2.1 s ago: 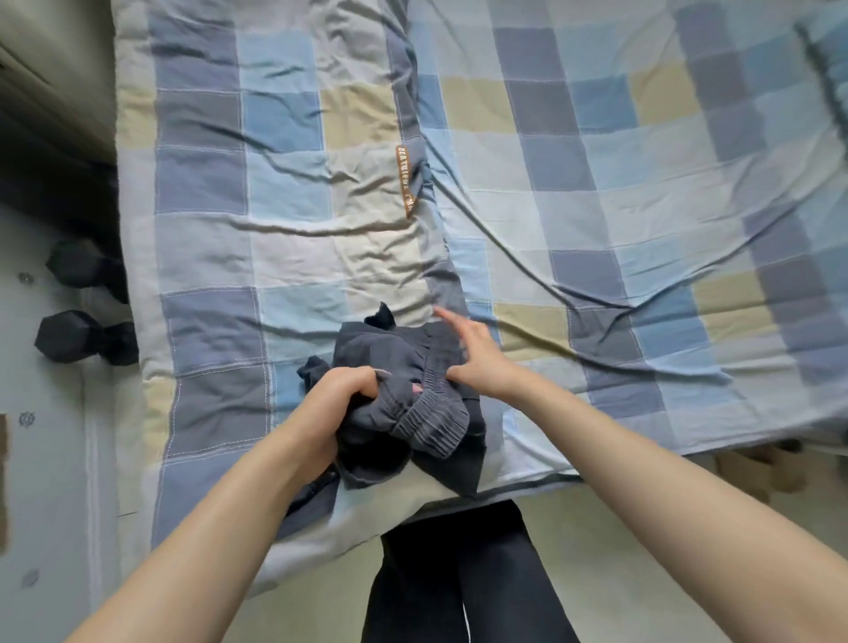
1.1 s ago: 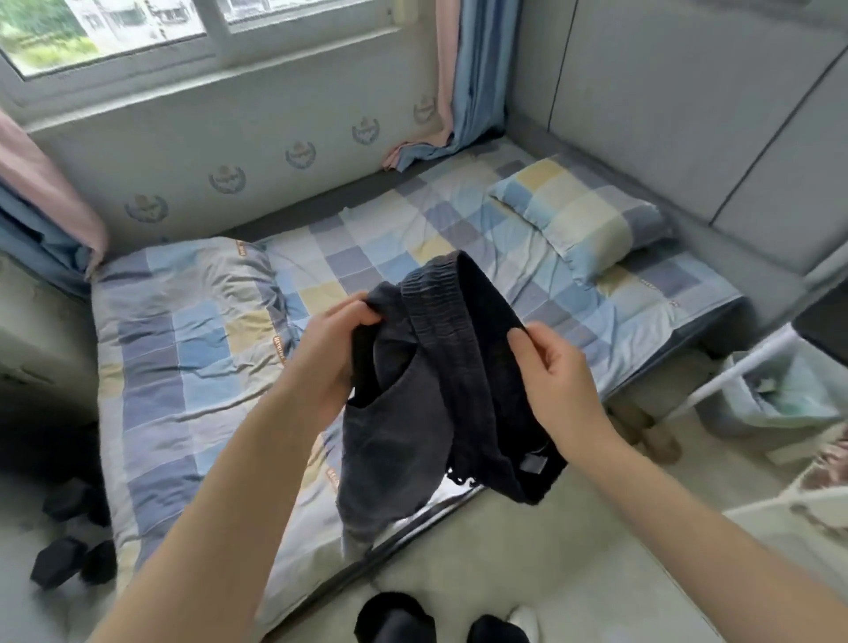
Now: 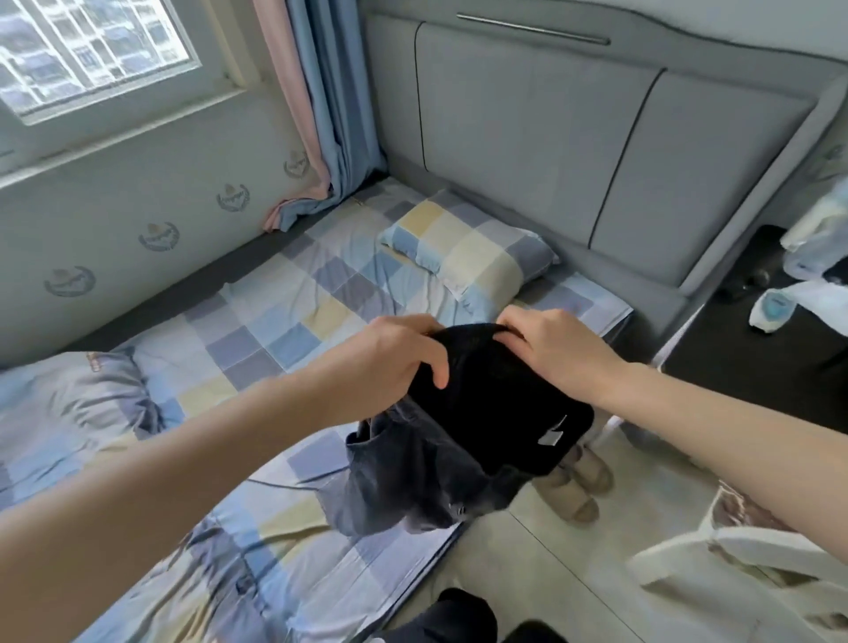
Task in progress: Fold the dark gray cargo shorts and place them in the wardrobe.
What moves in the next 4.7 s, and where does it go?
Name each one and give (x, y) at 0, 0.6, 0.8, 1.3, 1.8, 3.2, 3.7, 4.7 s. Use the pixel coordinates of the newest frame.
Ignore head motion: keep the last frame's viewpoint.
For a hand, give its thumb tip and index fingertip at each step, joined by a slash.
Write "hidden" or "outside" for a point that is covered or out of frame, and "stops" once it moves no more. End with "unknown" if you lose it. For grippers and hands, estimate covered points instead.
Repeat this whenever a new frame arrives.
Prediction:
dark gray cargo shorts: (457, 431) (385, 384) (388, 393) (354, 424) (353, 377) (388, 432) (377, 455) (336, 437)
left hand: (404, 348)/(442, 380) (355, 274)/(405, 291) (329, 318)/(376, 313) (217, 431)/(204, 425) (166, 409)/(142, 415) (255, 504)/(261, 506) (192, 440)/(201, 435) (227, 405)/(210, 407)
right hand: (498, 332)/(508, 327) (518, 326)/(484, 341) (489, 279)/(452, 300) (465, 290)/(458, 299) (416, 255)/(409, 252) (438, 283)/(426, 291) (356, 293)/(350, 290) (332, 317)/(336, 310)

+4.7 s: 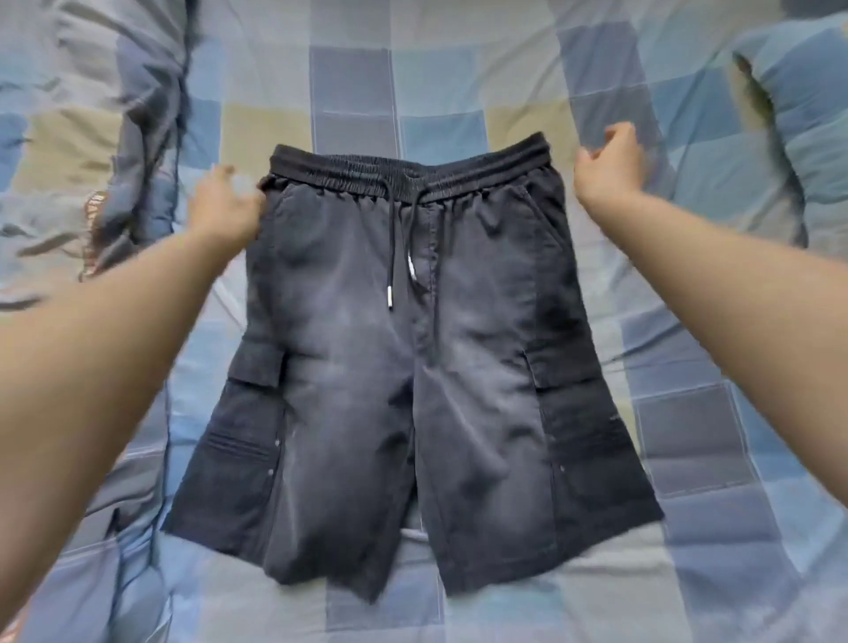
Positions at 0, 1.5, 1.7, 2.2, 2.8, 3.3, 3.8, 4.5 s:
dark gray cargo shorts: (416, 358) (416, 358) (404, 355) (402, 378) (386, 374) (379, 385) (348, 406) (334, 392)
left hand: (261, 193)/(233, 171) (369, 535)/(378, 510) (446, 508)/(428, 503) (443, 579)/(426, 567) (552, 441)/(544, 445) (536, 474)/(536, 493) (313, 495)/(316, 497) (167, 498)/(165, 499)
right hand: (582, 150)/(599, 138) (557, 493)/(567, 479) (611, 469)/(665, 468) (665, 520)/(665, 527) (571, 518)/(545, 509) (512, 269)/(513, 274) (382, 201)/(394, 196) (254, 215)/(266, 219)

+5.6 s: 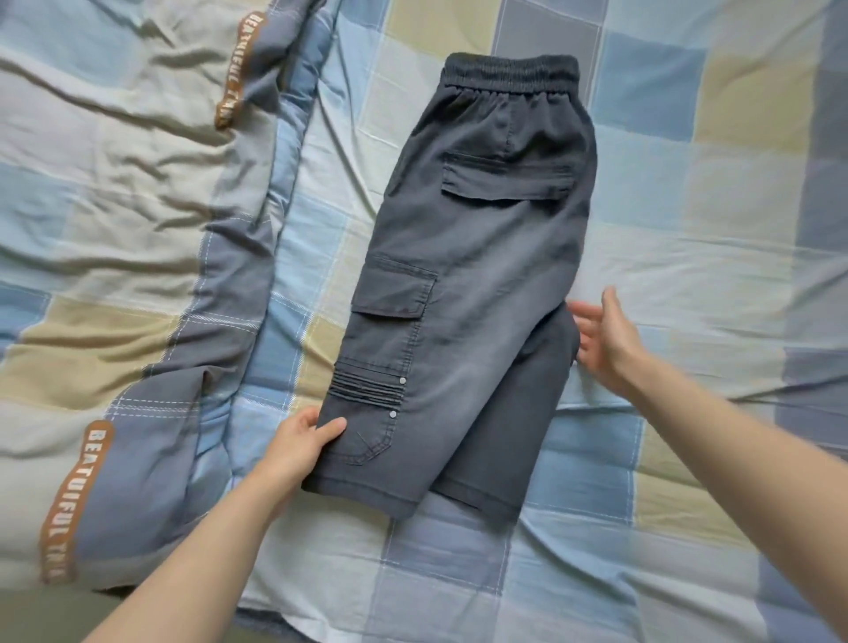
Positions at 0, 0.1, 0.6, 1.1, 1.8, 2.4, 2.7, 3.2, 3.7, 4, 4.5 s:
dark gray cargo shorts: (466, 285) (464, 286) (481, 301) (500, 340) (495, 338) (484, 334) (480, 331) (479, 326) (479, 326) (493, 282) (475, 366)
left hand: (344, 426)/(348, 423) (345, 423)/(351, 421) (341, 421)/(352, 431) (440, 502)/(443, 449) (583, 499)/(564, 425) (548, 491)/(545, 500) (521, 516)/(504, 528) (379, 501)/(408, 493) (344, 425)/(390, 406) (383, 368)/(394, 388) (375, 477)/(369, 511)
right hand: (606, 290)/(561, 308) (562, 357)/(534, 370) (567, 431)/(559, 432) (660, 441)/(660, 441) (620, 385)/(633, 387) (549, 389)/(580, 405) (524, 409)/(521, 393) (555, 474)/(513, 460) (569, 488)/(502, 461) (556, 407)/(539, 409) (561, 488)/(545, 511)

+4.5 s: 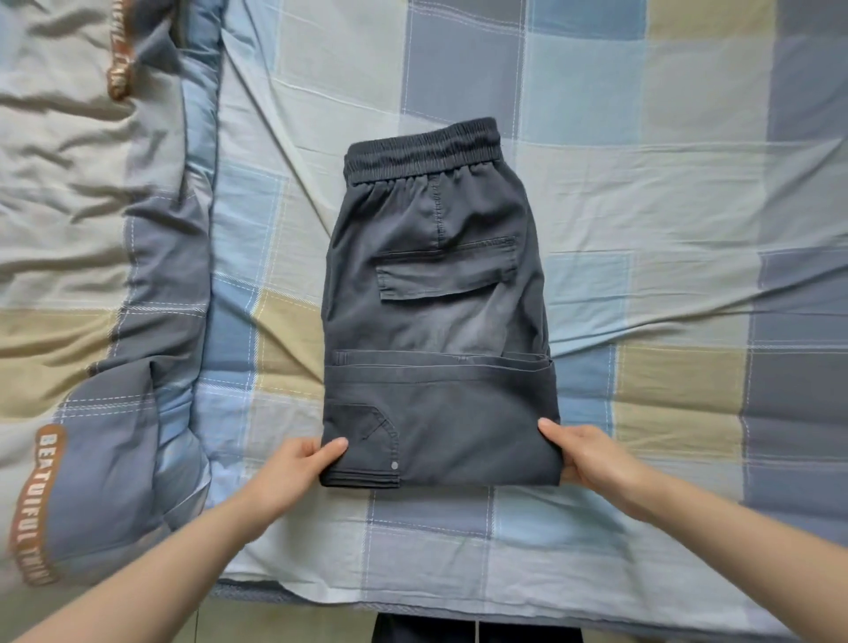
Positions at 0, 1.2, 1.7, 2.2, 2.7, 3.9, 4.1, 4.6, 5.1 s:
dark gray cargo shorts: (437, 318) (438, 310) (438, 310) (453, 355) (434, 349) (539, 509) outside hidden hidden
left hand: (347, 441)/(346, 474) (297, 400)/(380, 395) (334, 389)/(377, 377) (326, 364)/(350, 384) (347, 397)/(353, 403) (402, 520)/(336, 463) unknown
right hand: (536, 427)/(524, 450) (548, 409)/(489, 410) (541, 389)/(495, 369) (556, 349)/(542, 352) (534, 310)/(538, 325) (673, 474)/(713, 369) outside unknown

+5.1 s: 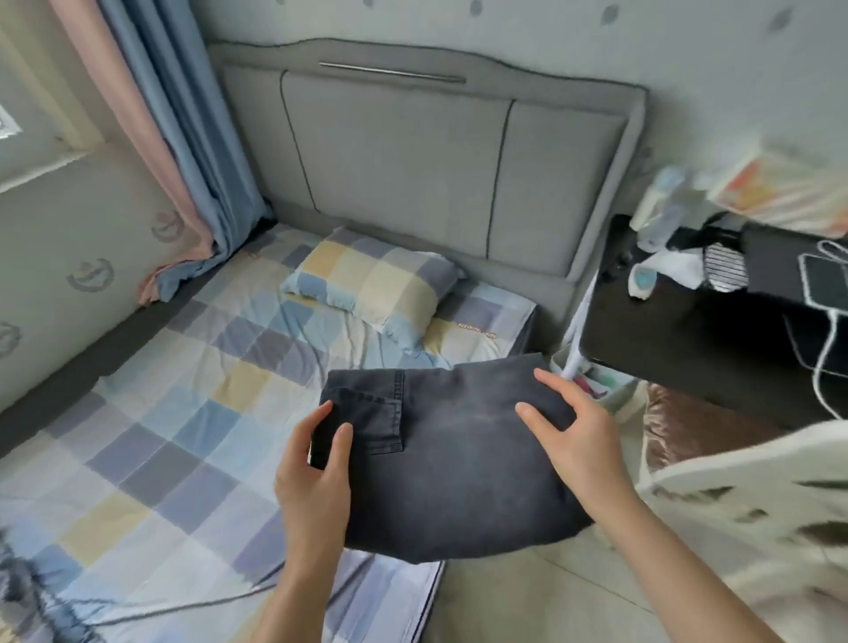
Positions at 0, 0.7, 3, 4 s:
dark gray cargo shorts: (453, 457) outside outside outside
left hand: (345, 426)/(336, 404) outside outside outside
right hand: (517, 406)/(532, 371) outside unknown

